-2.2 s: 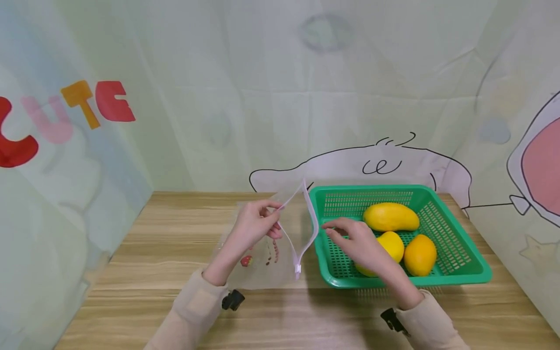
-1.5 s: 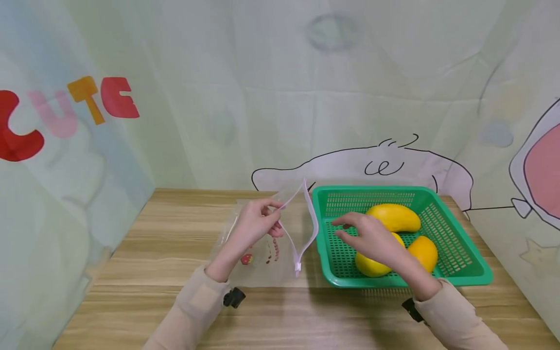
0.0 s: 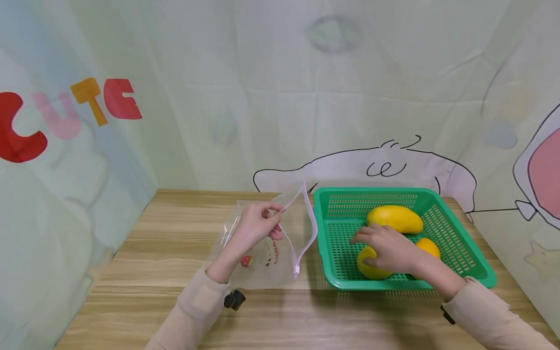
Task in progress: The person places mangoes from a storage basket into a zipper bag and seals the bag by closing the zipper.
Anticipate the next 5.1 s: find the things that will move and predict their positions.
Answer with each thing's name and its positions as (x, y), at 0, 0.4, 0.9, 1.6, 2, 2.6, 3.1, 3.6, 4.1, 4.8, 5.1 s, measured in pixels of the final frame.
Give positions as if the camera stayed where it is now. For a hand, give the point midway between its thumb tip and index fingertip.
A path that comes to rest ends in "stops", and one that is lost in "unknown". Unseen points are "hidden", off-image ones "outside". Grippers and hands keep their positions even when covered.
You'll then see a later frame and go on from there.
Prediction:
yellow mango: (379, 259) (379, 259) (380, 260) (380, 260) (380, 259) (380, 258) (378, 259) (378, 259) (376, 259) (371, 256) (367, 254)
right hand: (345, 251) (351, 255) (356, 260) (358, 260) (358, 258) (357, 258) (356, 259) (356, 259) (354, 259) (349, 255) (347, 251)

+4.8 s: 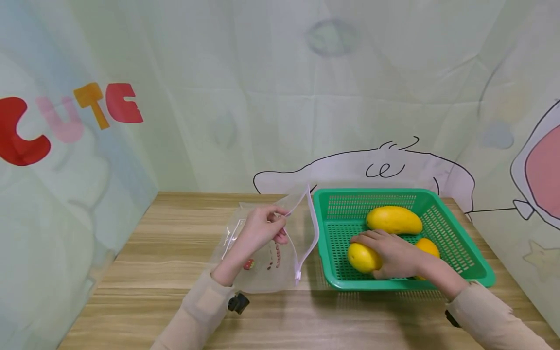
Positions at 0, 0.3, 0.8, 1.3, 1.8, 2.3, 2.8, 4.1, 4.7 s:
yellow mango: (370, 256) (366, 253) (362, 251) (357, 249) (352, 247) (346, 247) (341, 242) (316, 233) (312, 233)
right hand: (349, 255) (346, 251) (343, 248) (339, 247) (333, 246) (328, 246) (326, 242) (303, 231) (300, 232)

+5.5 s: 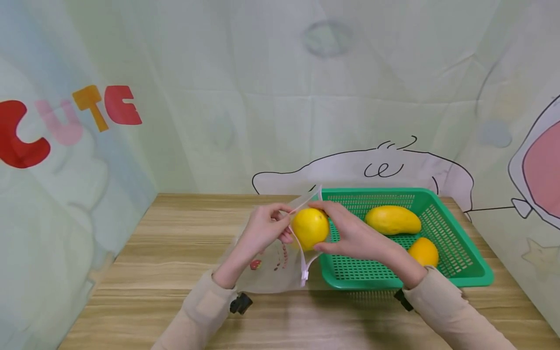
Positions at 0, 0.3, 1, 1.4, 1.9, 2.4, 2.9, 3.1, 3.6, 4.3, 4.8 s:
yellow mango: (310, 228) (307, 229) (301, 232) (299, 233) (295, 235) (291, 238) (290, 239) stops
right hand: (301, 225) (299, 224) (297, 222) (300, 226) (305, 230) (319, 225) (333, 222) (336, 220) (343, 218) (347, 217) (352, 217)

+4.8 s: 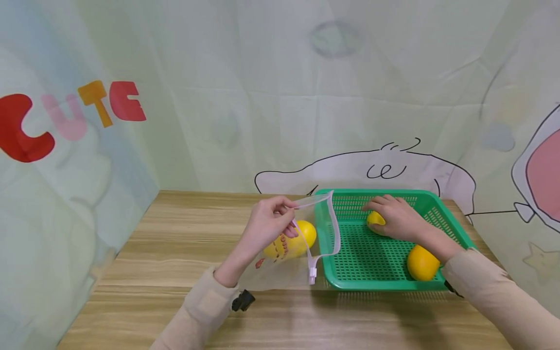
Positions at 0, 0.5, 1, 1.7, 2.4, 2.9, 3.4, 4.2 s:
right hand: (355, 217) (358, 218) (363, 218) (368, 223) (368, 224) (368, 224) (367, 227) (364, 219)

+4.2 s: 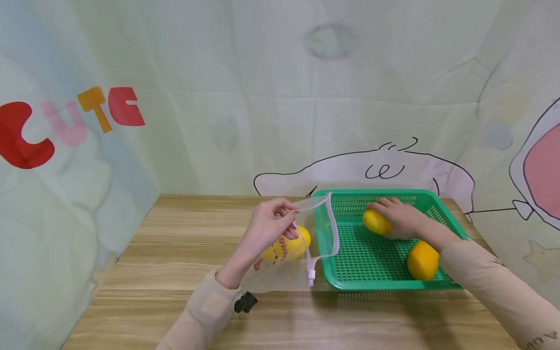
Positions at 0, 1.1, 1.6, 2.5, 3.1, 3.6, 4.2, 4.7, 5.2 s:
long yellow mango: (384, 223) (379, 217) (379, 213) (376, 213) (370, 214) (363, 213) (354, 215) (340, 222) (330, 224)
right hand: (363, 219) (359, 215) (361, 211) (359, 207) (353, 207) (348, 210) (339, 214) (329, 220) (319, 222)

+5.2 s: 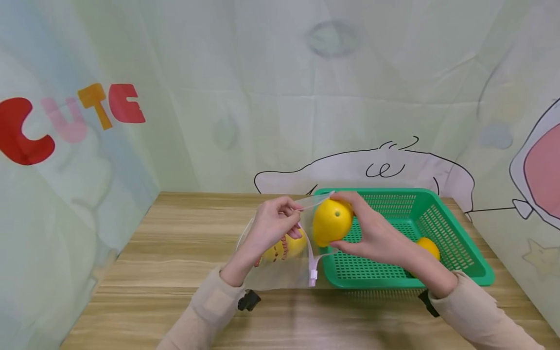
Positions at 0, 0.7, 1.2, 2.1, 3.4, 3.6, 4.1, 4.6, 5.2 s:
yellow mango: (278, 245) (277, 245) (275, 245) (267, 244) stops
long yellow mango: (332, 223) (326, 230) (320, 232) (314, 239) (302, 251) (301, 251) (294, 257) stops
right hand: (321, 220) (318, 225) (317, 226) (312, 234) (309, 236) (308, 235) (309, 238) (322, 235) (345, 234)

